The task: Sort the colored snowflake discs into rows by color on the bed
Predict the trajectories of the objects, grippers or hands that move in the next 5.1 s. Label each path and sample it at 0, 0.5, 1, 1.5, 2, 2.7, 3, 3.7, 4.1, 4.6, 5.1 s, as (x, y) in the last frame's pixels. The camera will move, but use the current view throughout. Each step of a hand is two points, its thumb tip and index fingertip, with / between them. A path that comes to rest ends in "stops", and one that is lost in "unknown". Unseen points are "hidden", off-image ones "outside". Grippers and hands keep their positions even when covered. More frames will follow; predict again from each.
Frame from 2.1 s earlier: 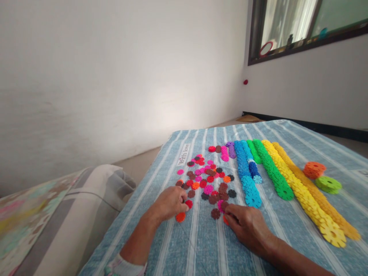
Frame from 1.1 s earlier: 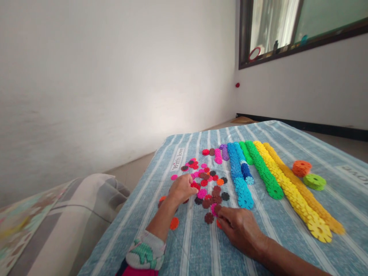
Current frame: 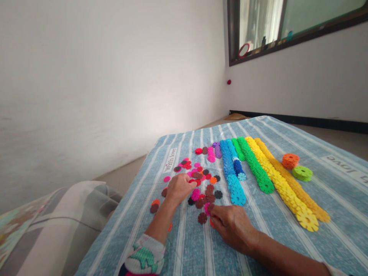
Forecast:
red snowflake disc: (191, 181) (197, 180) hidden hidden hidden hidden (197, 150) stops
left hand: (194, 184)/(190, 188) (197, 183)/(194, 187) (192, 164)/(189, 168) (198, 150)/(196, 152) (196, 151)/(194, 151) (197, 152)/(198, 149) (196, 150)/(197, 148) (197, 151)/(198, 150) (191, 157)/(191, 157) (199, 149)/(199, 150) (200, 149)/(198, 151)

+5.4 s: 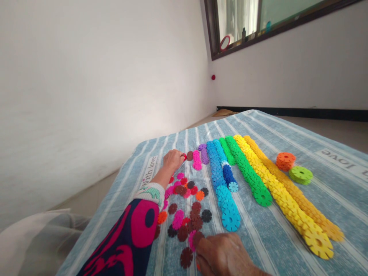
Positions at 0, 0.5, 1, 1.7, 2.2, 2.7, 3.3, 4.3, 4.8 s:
left hand: (184, 157)/(184, 159) (184, 155)/(184, 156) (183, 156)/(184, 155) (179, 150)/(180, 151) (188, 157)/(190, 157) (184, 162)/(187, 158) (182, 160)/(185, 158) (182, 158)/(180, 154) (183, 161)/(180, 161)

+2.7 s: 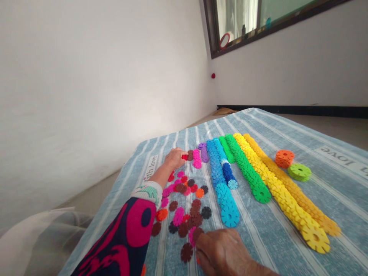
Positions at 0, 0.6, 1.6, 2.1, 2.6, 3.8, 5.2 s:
left hand: (184, 161)/(187, 157) (183, 159)/(185, 157) (182, 156)/(180, 153) (183, 159)/(180, 160) (182, 161)/(177, 162) (145, 226)/(147, 230) (139, 233)/(144, 223)

